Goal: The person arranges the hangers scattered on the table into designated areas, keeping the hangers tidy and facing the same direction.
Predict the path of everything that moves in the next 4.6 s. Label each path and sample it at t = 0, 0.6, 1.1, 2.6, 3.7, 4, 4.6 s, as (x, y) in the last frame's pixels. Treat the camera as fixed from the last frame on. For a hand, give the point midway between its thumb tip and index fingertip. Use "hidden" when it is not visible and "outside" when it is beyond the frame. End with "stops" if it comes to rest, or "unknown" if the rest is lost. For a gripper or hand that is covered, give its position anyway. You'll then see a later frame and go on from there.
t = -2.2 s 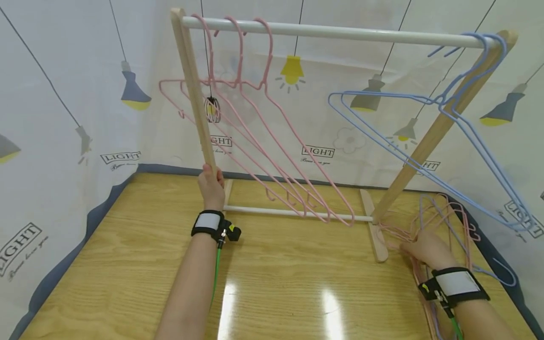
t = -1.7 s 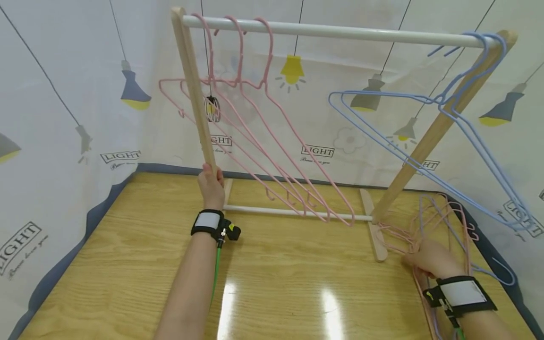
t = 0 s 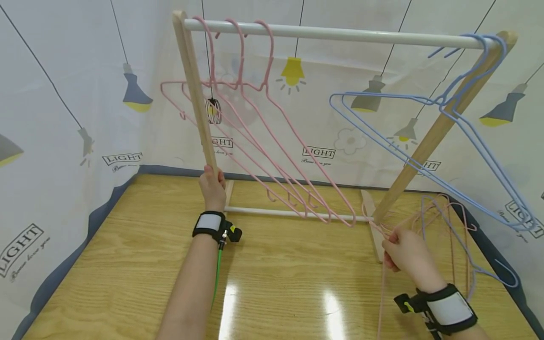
pink plastic hanger: (401, 249) (385, 246) (359, 239) (316, 239) (319, 237) (328, 226) (334, 213)
right hand: (381, 240) (369, 226) (358, 217) (314, 221) (320, 217) (327, 211) (330, 197)

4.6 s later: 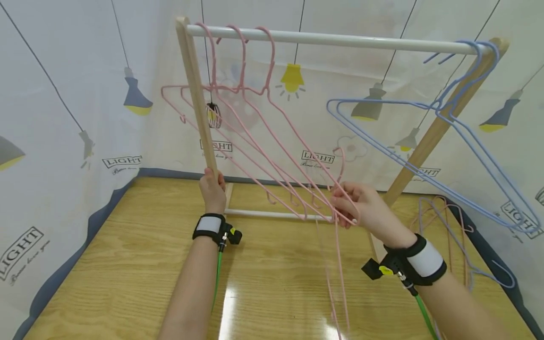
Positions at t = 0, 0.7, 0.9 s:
pink plastic hanger: (333, 215) (327, 150) (322, 137)
right hand: (329, 199) (324, 133) (320, 116)

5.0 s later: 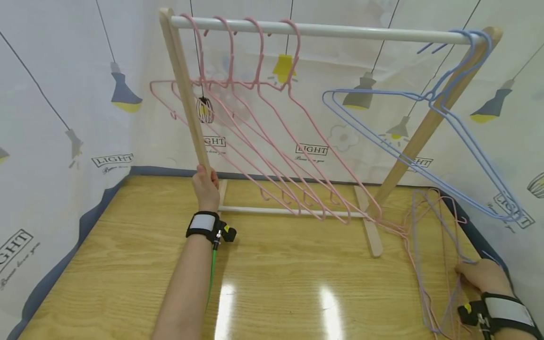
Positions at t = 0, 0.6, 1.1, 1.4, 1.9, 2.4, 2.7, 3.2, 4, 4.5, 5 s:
blue plastic hanger: hidden (445, 253) (435, 244) (420, 247) (390, 260) (353, 264) (345, 255) (360, 213) (421, 127) (427, 122) (412, 134)

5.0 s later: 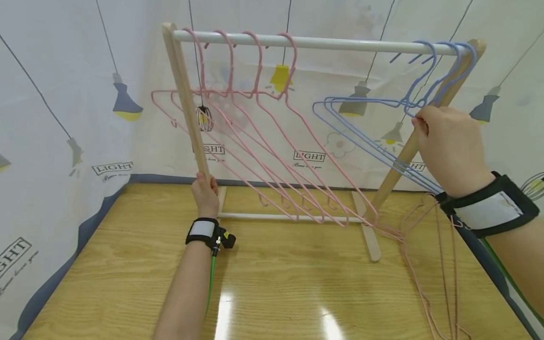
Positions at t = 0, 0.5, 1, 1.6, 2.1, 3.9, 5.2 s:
pink plastic hanger: (420, 261) (420, 261) (420, 261) (420, 261) (420, 261) hidden (361, 252)
right hand: (410, 123) (412, 124) (414, 125) (423, 130) (399, 186) unknown

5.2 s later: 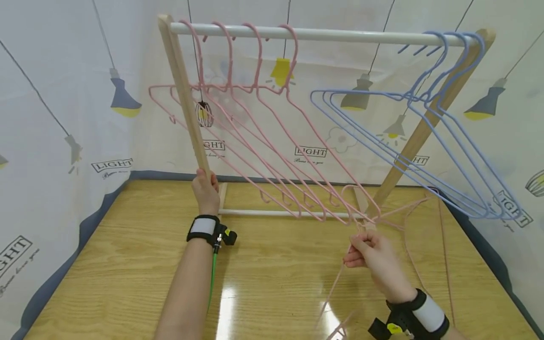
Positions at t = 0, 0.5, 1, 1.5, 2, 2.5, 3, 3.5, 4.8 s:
pink plastic hanger: (363, 248) (323, 258) (309, 263) (308, 262) (325, 236) (344, 217) (352, 216) (359, 188) (326, 125)
right hand: (347, 236) (317, 238) (303, 247) (302, 246) (325, 214) (341, 197) (348, 200) (357, 165) (324, 100)

